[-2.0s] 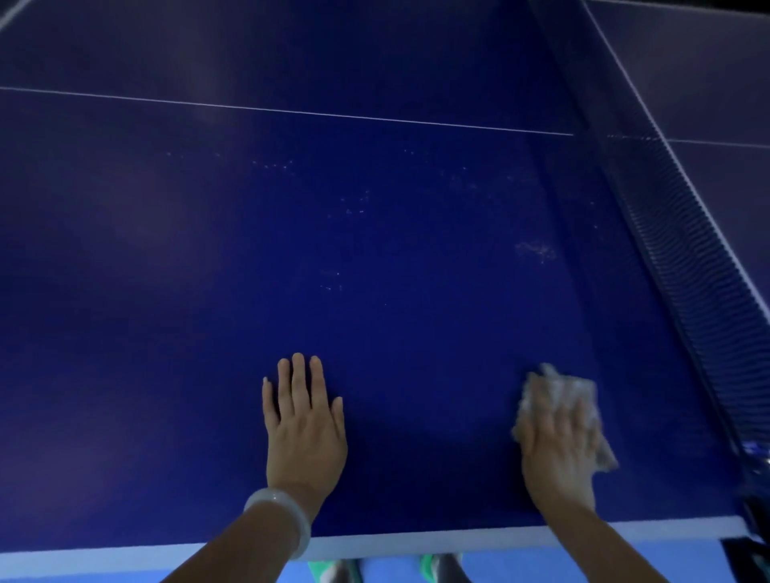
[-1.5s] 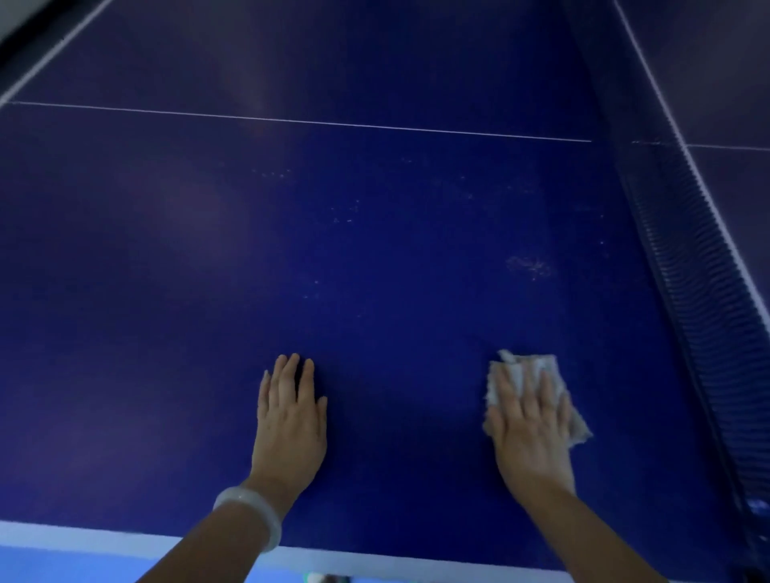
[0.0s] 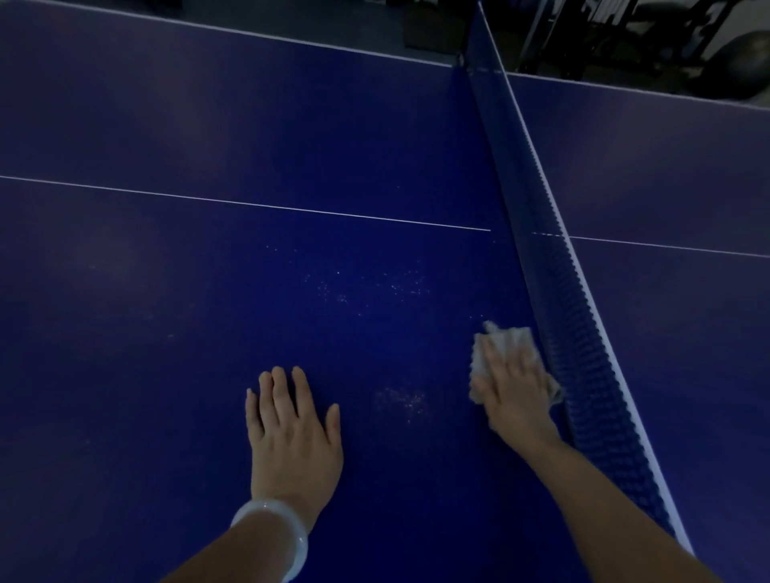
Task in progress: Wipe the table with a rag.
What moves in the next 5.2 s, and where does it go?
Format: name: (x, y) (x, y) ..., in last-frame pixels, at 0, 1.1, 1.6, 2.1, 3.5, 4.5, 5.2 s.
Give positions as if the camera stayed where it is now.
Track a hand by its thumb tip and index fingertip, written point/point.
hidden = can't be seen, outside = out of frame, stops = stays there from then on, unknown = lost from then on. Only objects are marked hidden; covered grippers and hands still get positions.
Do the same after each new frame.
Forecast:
gray cleaning rag: (511, 363) (339, 282) (400, 334) (447, 400) (359, 423) (265, 247) (326, 473)
left hand: (330, 405)/(291, 368) (328, 408)/(291, 384) (331, 403)/(291, 367) (332, 407)/(292, 371) (228, 397)/(200, 354) (229, 392)/(205, 360) (224, 396)/(201, 359)
right hand: (481, 372)/(486, 332) (321, 305)/(304, 268) (380, 363)/(368, 315) (413, 423)/(417, 372) (318, 447)/(333, 393) (227, 271)/(226, 237) (285, 481)/(317, 426)

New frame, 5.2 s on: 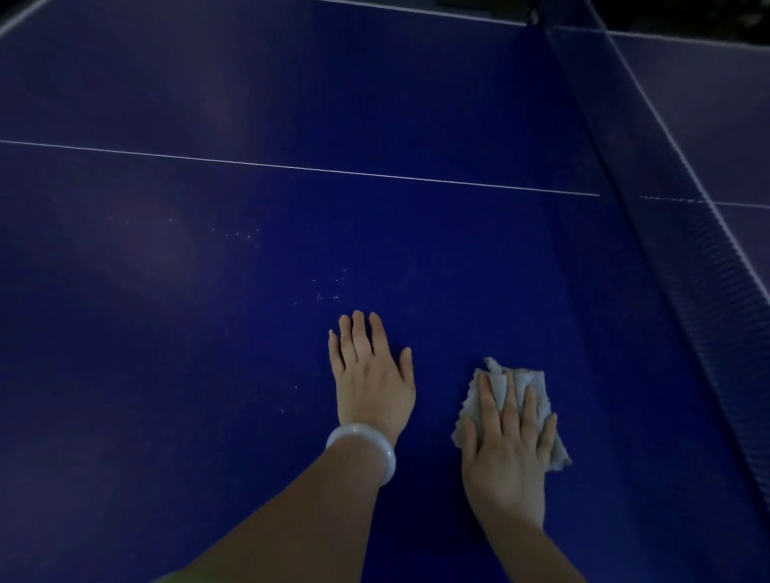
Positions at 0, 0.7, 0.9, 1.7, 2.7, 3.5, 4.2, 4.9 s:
gray cleaning rag: (511, 414) (510, 418) (499, 421) (394, 353) (373, 341) (378, 252) (279, 186) (229, 285)
left hand: (403, 349)/(370, 318) (193, 435)/(175, 385) (195, 433)/(178, 386) (193, 431)/(181, 390) (145, 319)/(114, 292) (145, 316)/(116, 293) stops
right hand: (475, 420)/(490, 375) (474, 418)/(490, 375) (458, 408)/(489, 375) (352, 366)/(372, 318) (343, 343)/(363, 303) (351, 253)/(368, 220) (258, 213)/(250, 167) (209, 319)/(195, 275)

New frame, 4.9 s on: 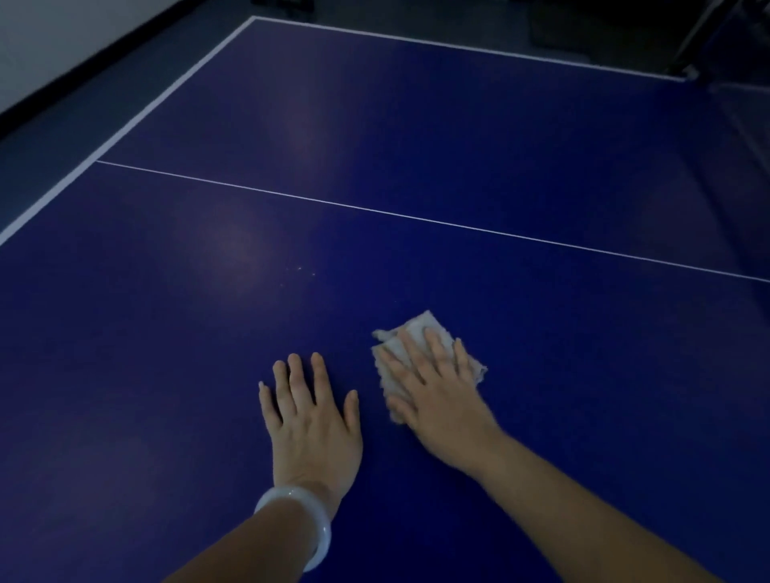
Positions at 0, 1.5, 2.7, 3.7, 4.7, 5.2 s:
gray cleaning rag: (423, 362) (367, 387) (394, 262) (298, 421) outside outside
left hand: (348, 389)/(310, 354) (182, 375)/(151, 339) (182, 377)/(158, 353) (180, 377)/(154, 340) outside/(32, 539) outside/(31, 539)
right hand: (400, 397)/(389, 346) (332, 417)/(342, 361) (355, 259)/(383, 233) (253, 440)/(280, 387) outside/(490, 536) outside

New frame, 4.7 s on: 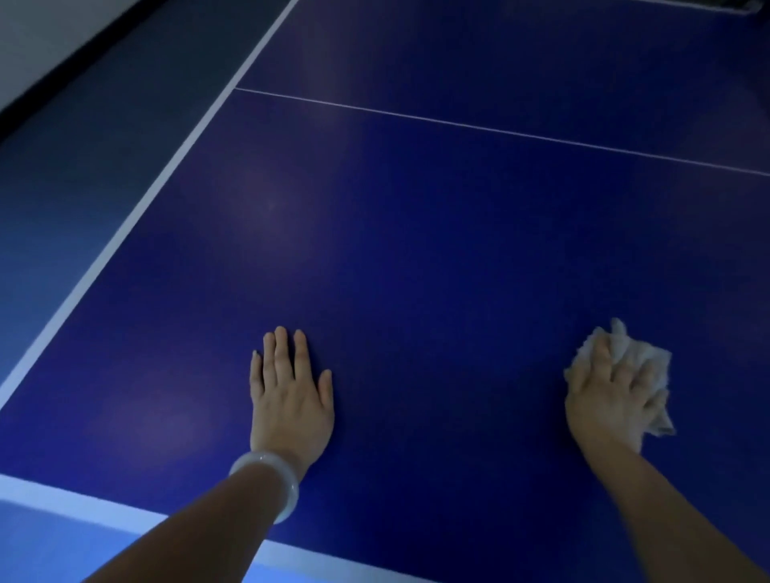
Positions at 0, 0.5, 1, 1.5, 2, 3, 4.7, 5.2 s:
gray cleaning rag: (624, 376) (635, 471) (437, 519) (439, 537) outside outside hidden hidden
left hand: (324, 370)/(294, 335) (322, 371)/(291, 336) (322, 374)/(289, 336) (350, 408)/(347, 365) (604, 482)/(585, 418) (610, 492)/(570, 423) unknown
right hand: (578, 369)/(615, 335) (604, 482)/(616, 428) (402, 550)/(405, 486) (399, 557)/(412, 499) outside/(596, 556) outside unknown

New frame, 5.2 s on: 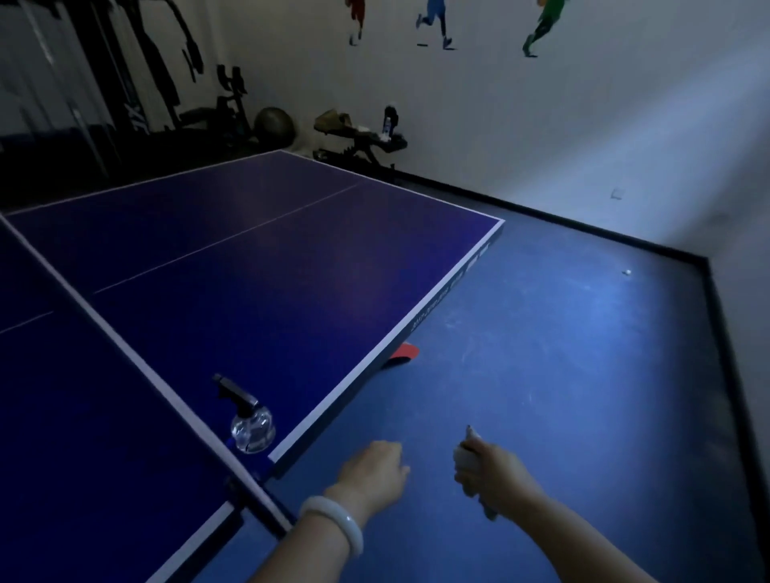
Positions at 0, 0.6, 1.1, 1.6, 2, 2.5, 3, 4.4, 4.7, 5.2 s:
gray cleaning rag: (472, 465) (385, 359) (309, 370) (324, 344) (423, 298) (598, 294) (707, 296) outside outside outside
clear spray bottle with black nozzle: (248, 420) (248, 420) (245, 423) (266, 397) (377, 330) (541, 290) (641, 285) outside outside outside
left hand: (404, 460)/(395, 457) (341, 393)/(333, 401) (269, 407)/(212, 429) (280, 374)/(274, 380) (391, 319)/(387, 323) (561, 283)/(553, 286) (665, 279)/(656, 281) outside outside outside
right hand: (460, 473)/(463, 447) (383, 371)/(369, 356) (327, 377)/(309, 373) (337, 360)/(320, 352) (414, 303)/(422, 311) (591, 292)/(587, 294) (702, 302)/(700, 301) outside outside outside

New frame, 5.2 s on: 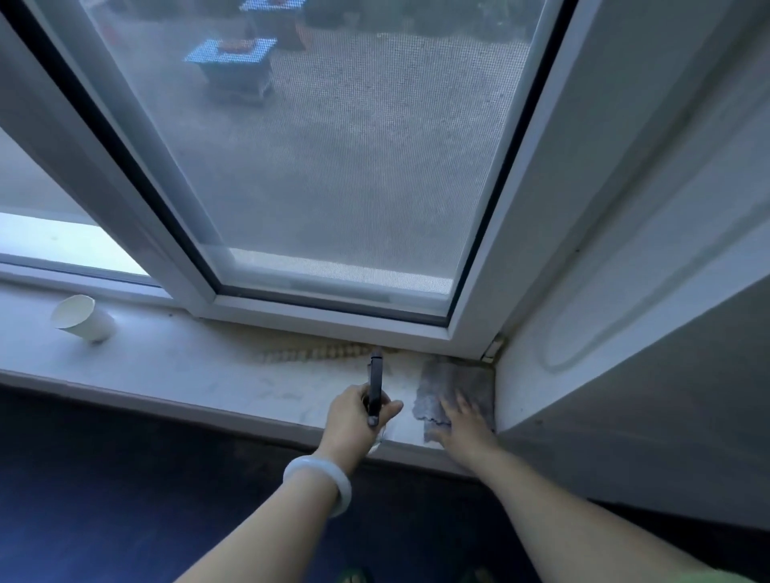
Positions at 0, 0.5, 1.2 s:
clear spray bottle with black nozzle: (374, 415) (388, 382) (384, 386)
left hand: (399, 404)/(385, 408) (417, 380)/(403, 377) (383, 402)/(365, 379)
right hand: (428, 425)/(444, 387) (439, 411)/(450, 382) (447, 441)/(450, 411)

